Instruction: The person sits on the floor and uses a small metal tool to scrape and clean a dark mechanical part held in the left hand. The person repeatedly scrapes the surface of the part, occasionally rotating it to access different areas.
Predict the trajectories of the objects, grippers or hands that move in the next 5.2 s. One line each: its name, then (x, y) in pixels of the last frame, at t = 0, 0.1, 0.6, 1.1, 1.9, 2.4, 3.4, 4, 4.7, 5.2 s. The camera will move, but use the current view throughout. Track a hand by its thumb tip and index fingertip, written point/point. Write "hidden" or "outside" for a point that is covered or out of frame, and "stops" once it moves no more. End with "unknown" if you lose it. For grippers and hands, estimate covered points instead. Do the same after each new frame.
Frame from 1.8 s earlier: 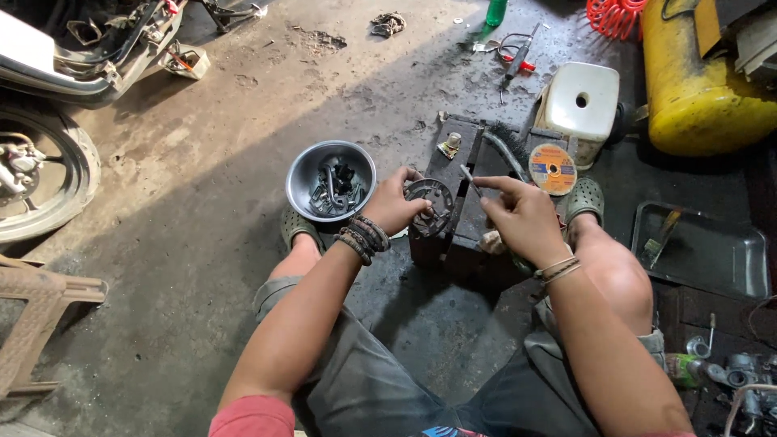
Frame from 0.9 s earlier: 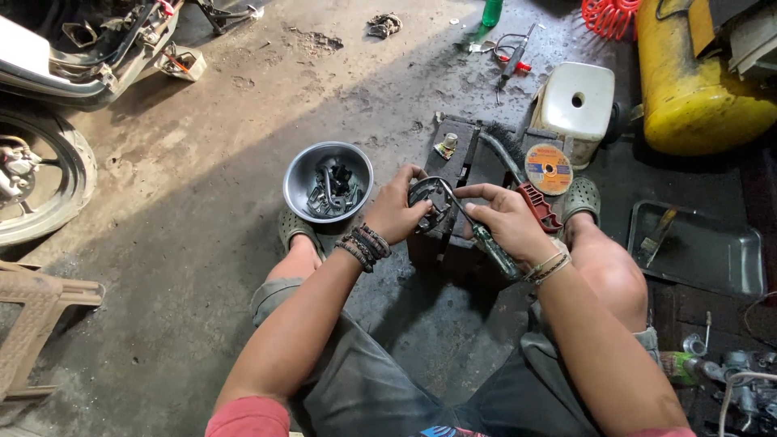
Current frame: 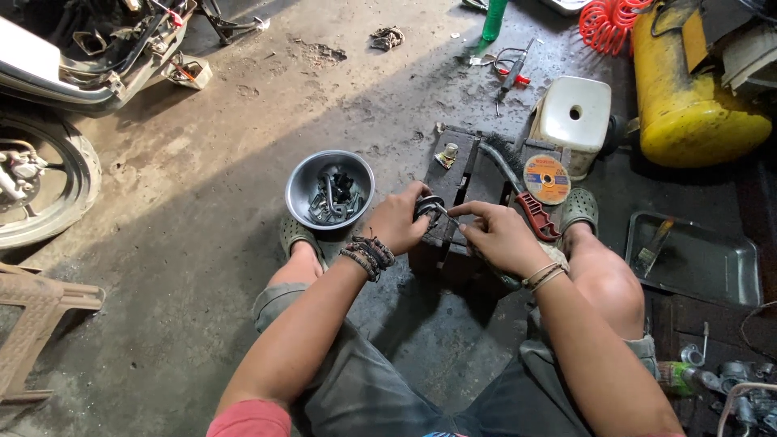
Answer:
dark round metal clutch part: (429, 210) (429, 210) (429, 212) (420, 194) (430, 208) (423, 205) (423, 210) (423, 207) stops
green-handled screwdriver: (459, 222) (459, 224) (455, 227) (466, 214) (474, 209) (472, 209) (462, 210) stops
left hand: (428, 218)/(430, 196) (426, 219)/(431, 197) (422, 224)/(430, 203) (420, 193)/(414, 177) (424, 189)/(429, 186) (422, 188)/(428, 186) (421, 201)/(423, 195) (422, 199)/(424, 190) (425, 204)/(426, 195) (428, 213)/(428, 202)
right hand: (464, 229)/(448, 216) (465, 231)/(450, 219) (466, 231)/(453, 219) (476, 223)/(466, 208) (476, 212)/(460, 197) (474, 213)/(459, 198) (470, 217)/(455, 205) (471, 215)/(457, 203) (472, 221)/(459, 212) (475, 222)/(468, 212)

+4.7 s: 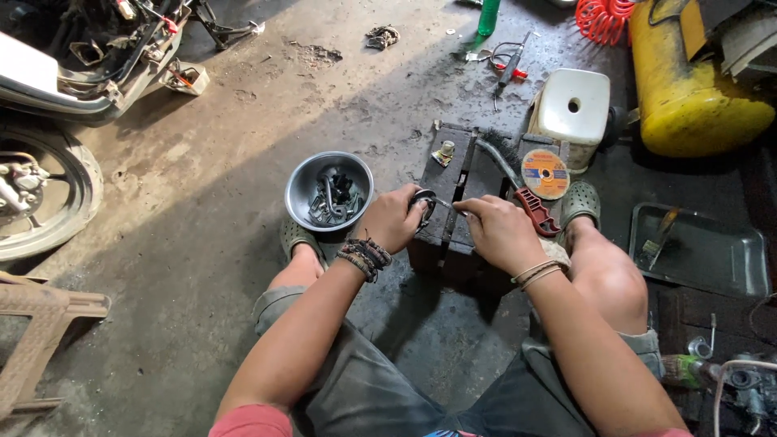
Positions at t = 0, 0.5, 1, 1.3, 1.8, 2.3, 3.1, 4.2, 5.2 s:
green-handled screwdriver: (460, 212) (465, 211) (455, 209) (455, 208) (455, 201) (459, 202) (455, 201) stops

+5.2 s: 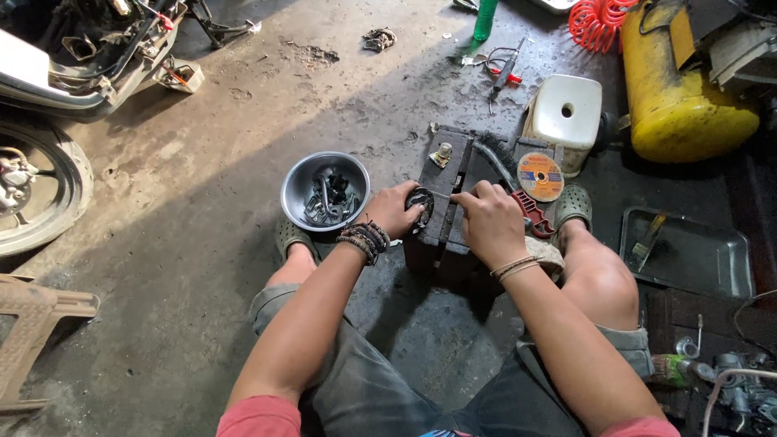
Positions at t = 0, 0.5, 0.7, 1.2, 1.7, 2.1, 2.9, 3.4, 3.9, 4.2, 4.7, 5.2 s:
left hand: (421, 208)/(420, 189) (420, 207)/(419, 188) (420, 208)/(420, 189) (419, 208)/(419, 188) (420, 210)/(419, 189) (420, 208)/(418, 188) (431, 207)/(428, 200) (430, 215)/(422, 212) (431, 216)/(421, 209) (435, 215)/(424, 208) stops

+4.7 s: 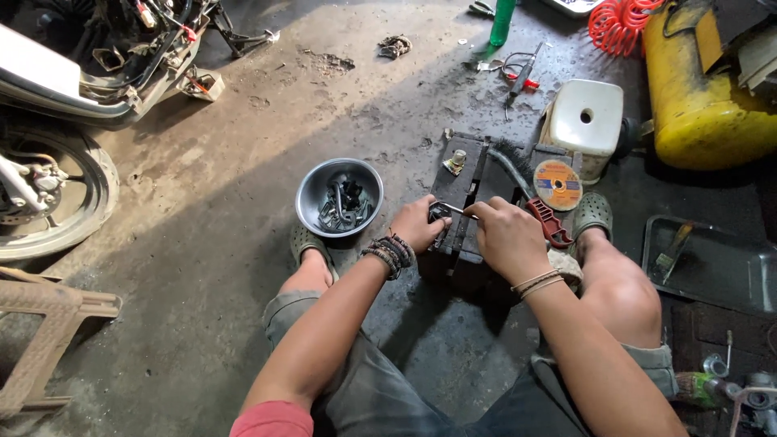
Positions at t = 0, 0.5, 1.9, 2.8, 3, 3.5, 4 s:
dark round metal clutch part: (438, 222) (441, 223) (438, 222) (445, 221) (446, 222) (458, 227) (444, 206)
green-handled screwdriver: (469, 214) (464, 216) (461, 215) (472, 213) (484, 206) (486, 207) (489, 189)
left hand: (450, 221)/(437, 212) (451, 224)/(441, 215) (446, 222)/(441, 214) (454, 224)/(445, 214) (453, 226)/(442, 222) (465, 226)/(451, 214) (446, 200)/(440, 194)
right hand: (481, 226)/(471, 213) (486, 227)/(471, 220) (476, 228)/(463, 220) (491, 222)/(476, 215) (492, 215)/(482, 202) (475, 212)/(474, 210) (496, 189)/(488, 198)

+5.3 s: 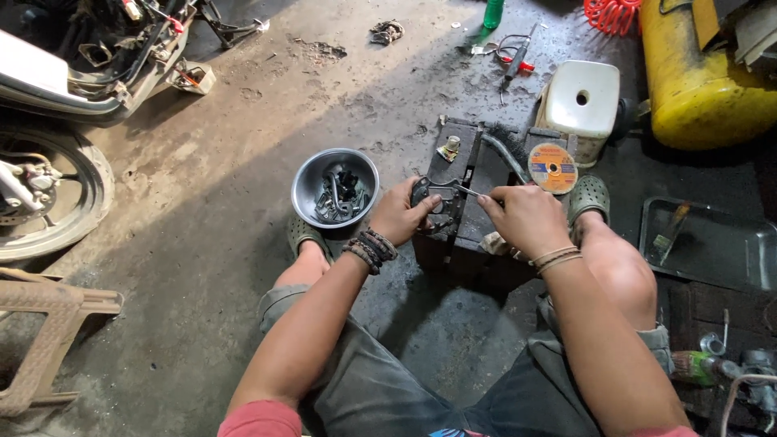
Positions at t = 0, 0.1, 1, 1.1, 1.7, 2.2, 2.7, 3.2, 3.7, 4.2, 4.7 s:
left hand: (440, 196)/(432, 198) (442, 196)/(432, 199) (439, 213)/(431, 203) (439, 212)/(431, 203) (441, 212)/(431, 205) (440, 212)/(432, 202) (442, 214)/(431, 204) (445, 218)/(433, 205) stops
right hand: (486, 198)/(489, 203) (489, 193)/(493, 196) (475, 209)/(474, 203) (473, 208)/(472, 203) (478, 211)/(474, 200) (482, 204)/(476, 194) (472, 196)/(465, 186) stops

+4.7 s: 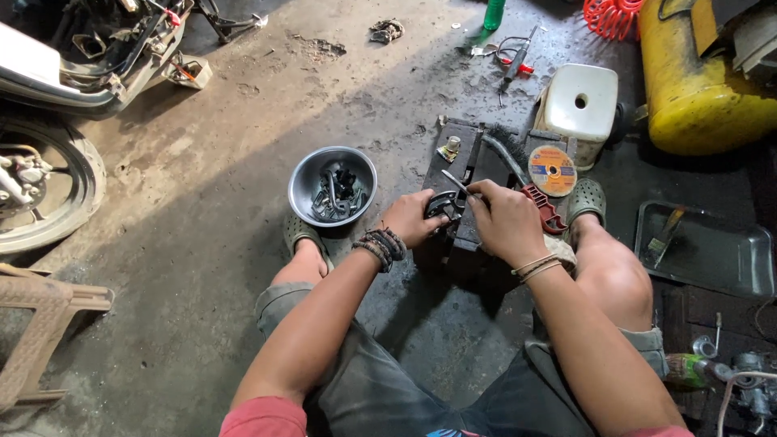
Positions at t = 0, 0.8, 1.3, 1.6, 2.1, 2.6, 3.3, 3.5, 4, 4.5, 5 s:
green-handled screwdriver: (467, 192) (480, 199) (473, 203) stops
right hand: (474, 202)/(470, 190) (485, 203)/(481, 198) (478, 208)/(475, 203) (477, 211)/(473, 204) (476, 212)/(473, 204) (483, 211)/(479, 203) (477, 214)/(470, 206) stops

